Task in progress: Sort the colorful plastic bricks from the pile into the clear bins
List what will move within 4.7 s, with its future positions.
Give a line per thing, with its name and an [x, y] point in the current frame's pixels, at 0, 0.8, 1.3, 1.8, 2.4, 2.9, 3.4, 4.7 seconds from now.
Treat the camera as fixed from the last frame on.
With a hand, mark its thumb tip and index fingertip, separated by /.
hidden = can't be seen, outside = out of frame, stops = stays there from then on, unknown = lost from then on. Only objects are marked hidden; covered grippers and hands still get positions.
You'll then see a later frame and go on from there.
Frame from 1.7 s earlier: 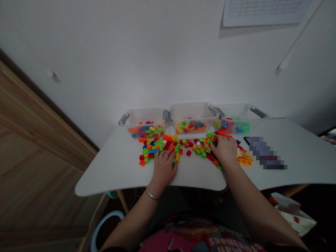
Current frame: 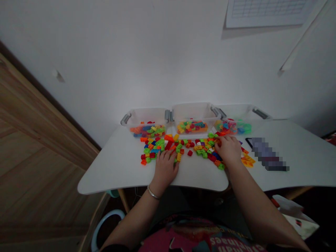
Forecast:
small yellow brick: [218, 142] [214, 107] [196, 112] hidden hidden hidden hidden hidden
small yellow brick: hidden hidden hidden hidden hidden [197, 149] [197, 148] [191, 112]
right hand: [217, 142]/[219, 138] [215, 108]/[216, 106] [196, 114]/[198, 113] [200, 113]/[200, 109] [199, 143]/[199, 138] [195, 150]/[196, 145] [196, 149]/[195, 145] [191, 113]/[192, 111]

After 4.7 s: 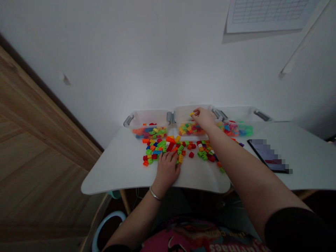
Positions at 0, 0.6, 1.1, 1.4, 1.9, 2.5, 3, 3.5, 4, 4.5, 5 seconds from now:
small green brick: hidden hidden [200, 155] [200, 155] [198, 156] [218, 113] [207, 109] hidden hidden hidden hidden
right hand: [192, 115]/[194, 113] [196, 114]/[196, 109] [196, 152]/[196, 146] [201, 157]/[198, 150] [199, 157]/[196, 154] [216, 117]/[220, 112] [205, 110]/[208, 108] [207, 115]/[208, 112] [223, 120]/[222, 117] [211, 137]/[215, 135] [211, 137]/[213, 136]

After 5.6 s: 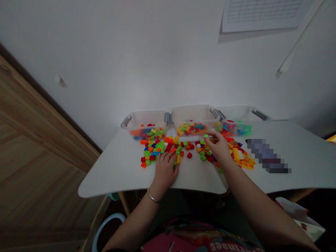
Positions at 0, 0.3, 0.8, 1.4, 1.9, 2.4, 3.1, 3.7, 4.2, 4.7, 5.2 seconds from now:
lime green brick: [207, 136] [194, 156] [189, 163] [169, 144] [146, 116] hidden hidden hidden hidden hidden hidden
left hand: [176, 165]/[178, 156] [177, 164]/[179, 156] [185, 169]/[187, 161] [168, 146]/[167, 142] [147, 116]/[145, 115] [157, 123]/[156, 123] [158, 126]/[159, 122] [178, 147]/[177, 138] [173, 143]/[174, 139] stops
right hand: [204, 138]/[205, 134] [194, 156]/[195, 150] [188, 165]/[189, 156] [190, 161]/[189, 158] [189, 162]/[188, 160] [189, 162]/[187, 160] [190, 162]/[188, 160] [190, 162]/[189, 158] [182, 143]/[177, 140] [180, 140]/[179, 140] [181, 135]/[180, 135]

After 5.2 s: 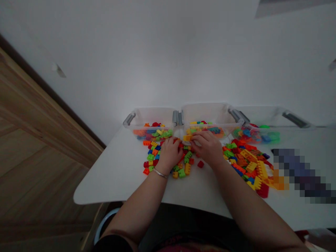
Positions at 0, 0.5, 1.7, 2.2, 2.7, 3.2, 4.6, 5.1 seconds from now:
square yellow brick: [187, 138] [211, 106] hidden hidden hidden hidden hidden hidden
square green brick: hidden [196, 149] hidden [197, 148] [196, 148] hidden [217, 127] [204, 109]
left hand: [181, 147]/[182, 142] [181, 148]/[182, 142] [181, 148]/[181, 142] [181, 148]/[181, 142] [181, 148]/[181, 142] [186, 150]/[190, 145] [184, 150]/[189, 143] [186, 152]/[193, 147]
right hand: [192, 140]/[191, 140] [212, 111]/[214, 112] [192, 151]/[190, 147] [196, 151]/[196, 148] [197, 149]/[195, 147] [195, 151]/[196, 149] [215, 130]/[221, 123] [205, 110]/[207, 106]

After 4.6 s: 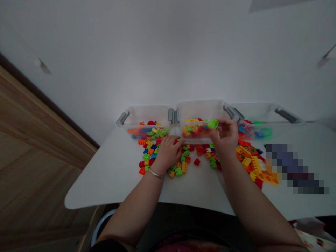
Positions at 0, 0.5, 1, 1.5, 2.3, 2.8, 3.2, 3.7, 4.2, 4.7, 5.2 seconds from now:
square green brick: [213, 124] [200, 107] hidden hidden hidden hidden hidden hidden hidden hidden hidden
small red brick: [192, 148] [192, 148] [192, 148] [192, 148] [192, 148] [195, 146] [192, 143] [212, 111] [194, 117] hidden hidden
right hand: [210, 128]/[217, 121] [200, 108]/[203, 104] [195, 117]/[197, 115] [199, 127]/[195, 126] [193, 149]/[193, 146] [195, 148]/[196, 147] [193, 146]/[193, 142] [211, 115]/[214, 111] [193, 118]/[197, 118] [195, 114]/[198, 114] [195, 136]/[192, 134]

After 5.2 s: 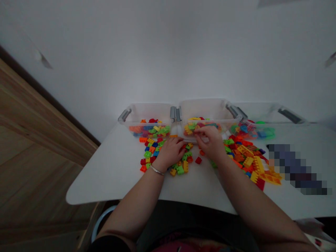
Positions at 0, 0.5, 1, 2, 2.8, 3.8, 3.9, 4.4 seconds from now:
small yellow brick: hidden hidden [193, 145] [209, 130] [202, 107] hidden hidden hidden
left hand: [184, 149]/[187, 144] [182, 149]/[186, 147] [182, 148]/[186, 148] [181, 148]/[176, 139] [178, 146]/[173, 136] stops
right hand: [197, 134]/[194, 132] [192, 148]/[188, 144] [195, 146]/[193, 145] [208, 132]/[211, 130] [202, 108]/[205, 107] [199, 130]/[196, 125] [194, 138]/[191, 134] [191, 150]/[185, 146]

